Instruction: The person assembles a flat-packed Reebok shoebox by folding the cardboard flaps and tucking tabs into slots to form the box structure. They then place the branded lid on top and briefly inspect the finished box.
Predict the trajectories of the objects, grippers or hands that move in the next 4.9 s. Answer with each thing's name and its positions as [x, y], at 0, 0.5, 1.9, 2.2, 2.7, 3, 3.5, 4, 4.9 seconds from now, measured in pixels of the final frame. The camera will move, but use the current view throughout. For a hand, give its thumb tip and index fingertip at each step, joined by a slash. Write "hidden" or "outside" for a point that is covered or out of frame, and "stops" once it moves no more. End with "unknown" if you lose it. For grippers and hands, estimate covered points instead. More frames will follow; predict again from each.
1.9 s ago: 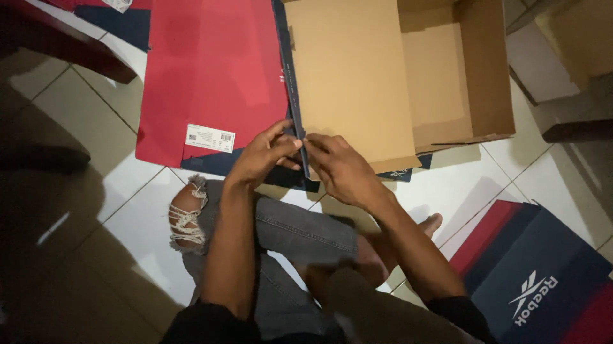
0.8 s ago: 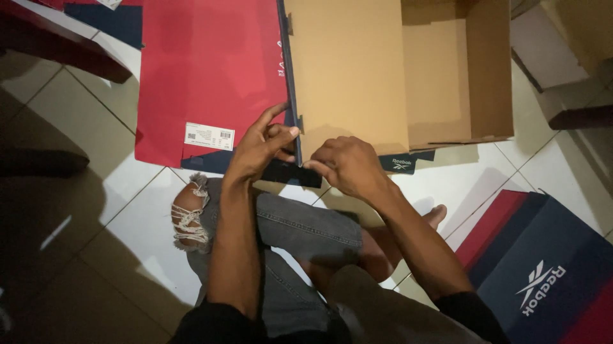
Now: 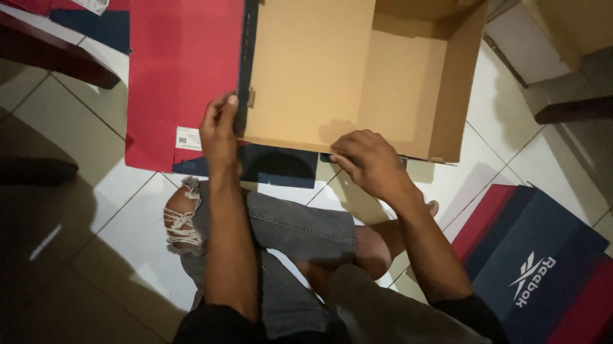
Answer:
assembled navy and red Reebok shoebox: [359, 76] [347, 77] [322, 55] [323, 63] [331, 37] [325, 64] [328, 60] [333, 63] [327, 66]
left hand: [232, 99]/[229, 92] [237, 118]/[223, 81] [226, 74]/[198, 30] [223, 74]/[202, 25] [245, 89]/[216, 18] [204, 106]/[200, 60] [225, 108]/[221, 69] [242, 92]/[232, 74] [238, 103]/[231, 83]
right hand: [332, 159]/[332, 153] [314, 153]/[310, 143] [373, 131]/[390, 130] [463, 44]/[474, 35] [417, 47]/[427, 39] [407, 98]/[407, 96] [418, 77]/[413, 84] [412, 98]/[419, 96] [403, 106]/[408, 100]

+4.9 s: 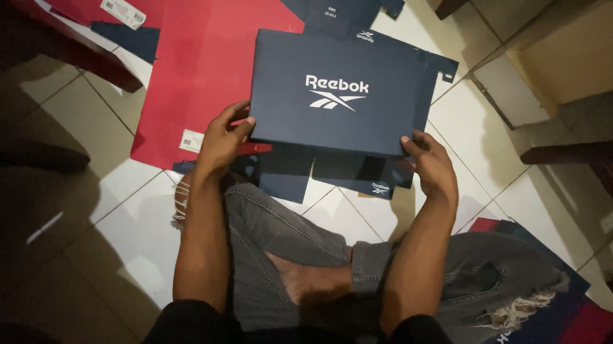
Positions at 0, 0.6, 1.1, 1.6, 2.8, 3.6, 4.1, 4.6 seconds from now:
assembled navy and red Reebok shoebox: [335, 94] [336, 94] [333, 95] [330, 131] [327, 140] [316, 139] [319, 138] [302, 131]
left hand: [251, 118]/[247, 100] [255, 123]/[251, 109] [252, 120]/[251, 111] [248, 105]/[236, 117] [222, 122]/[231, 87] [212, 121]/[228, 86] [213, 116]/[230, 84] [203, 76]/[215, 73]
right hand: [401, 136]/[407, 131] [397, 138]/[405, 133] [394, 137]/[403, 136] [405, 132]/[409, 139] [456, 148]/[415, 108] [448, 141]/[400, 111] [436, 132]/[406, 106] [372, 155]/[400, 120]

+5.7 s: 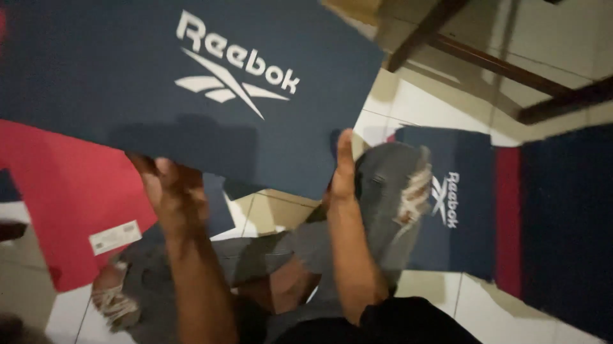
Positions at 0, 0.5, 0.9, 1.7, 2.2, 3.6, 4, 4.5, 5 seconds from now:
assembled navy and red Reebok shoebox: [211, 81] [516, 143] [517, 212] [499, 209] [454, 207] stops
flat unfolded Reebok shoebox cardboard: [86, 191] [86, 191] [86, 191] [86, 191] [86, 191] [104, 157] [89, 162] [73, 172] [87, 173]
left hand: [161, 157]/[138, 124] [409, 126]/[371, 82] [494, 190]/[437, 165] [451, 237]/[441, 202] [358, 210]/[362, 187] [212, 176]/[212, 176] [219, 174]/[222, 172] [237, 183]/[237, 177] [195, 167]/[226, 163]
right hand: [348, 136]/[325, 125] [315, 135]/[293, 130] [297, 138]/[276, 129] [288, 140]/[273, 132] [280, 151]/[283, 141] [286, 124]/[268, 120] [284, 139]/[277, 118] [257, 159]/[270, 111] [204, 226]/[190, 171]

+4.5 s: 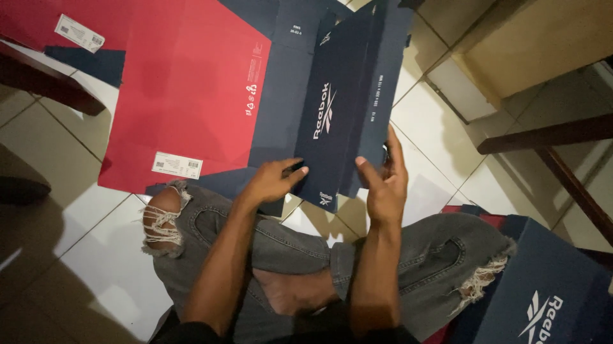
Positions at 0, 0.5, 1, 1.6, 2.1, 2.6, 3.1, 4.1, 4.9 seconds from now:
flat unfolded Reebok shoebox cardboard: [263, 103] [268, 111] [250, 105] [245, 117] [259, 102] [238, 113] [182, 131] [263, 82] [214, 117]
left hand: [305, 169]/[302, 163] [284, 138]/[300, 147] [250, 145]/[235, 107] [254, 160]/[238, 143] [230, 143]/[222, 151] [199, 142]/[195, 132] [179, 161]/[183, 145] [234, 168]/[212, 159] [287, 219]/[291, 214]
right hand: [353, 159]/[385, 123] [282, 197]/[302, 144] [258, 215]/[254, 175] [304, 168]/[320, 161] [378, 142]/[361, 138] [345, 152]/[336, 145] [318, 147]/[323, 118] [342, 117]/[354, 114] [295, 116]/[298, 102]

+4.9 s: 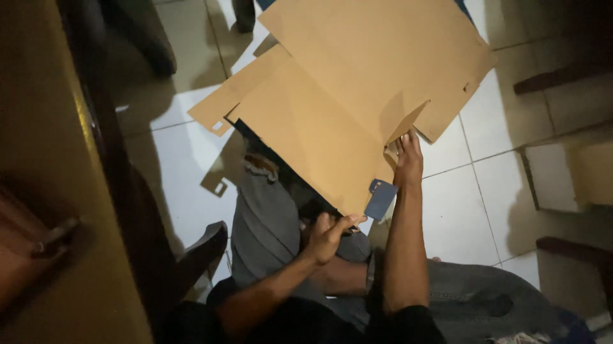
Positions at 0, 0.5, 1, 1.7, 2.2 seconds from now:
left hand: [362, 215]/[361, 213] [349, 204]/[353, 207] [353, 210]/[353, 210] [355, 225]/[358, 208] [356, 214]/[349, 202]
right hand: [406, 133]/[410, 123] [407, 135]/[414, 126] [388, 139]/[392, 131] stops

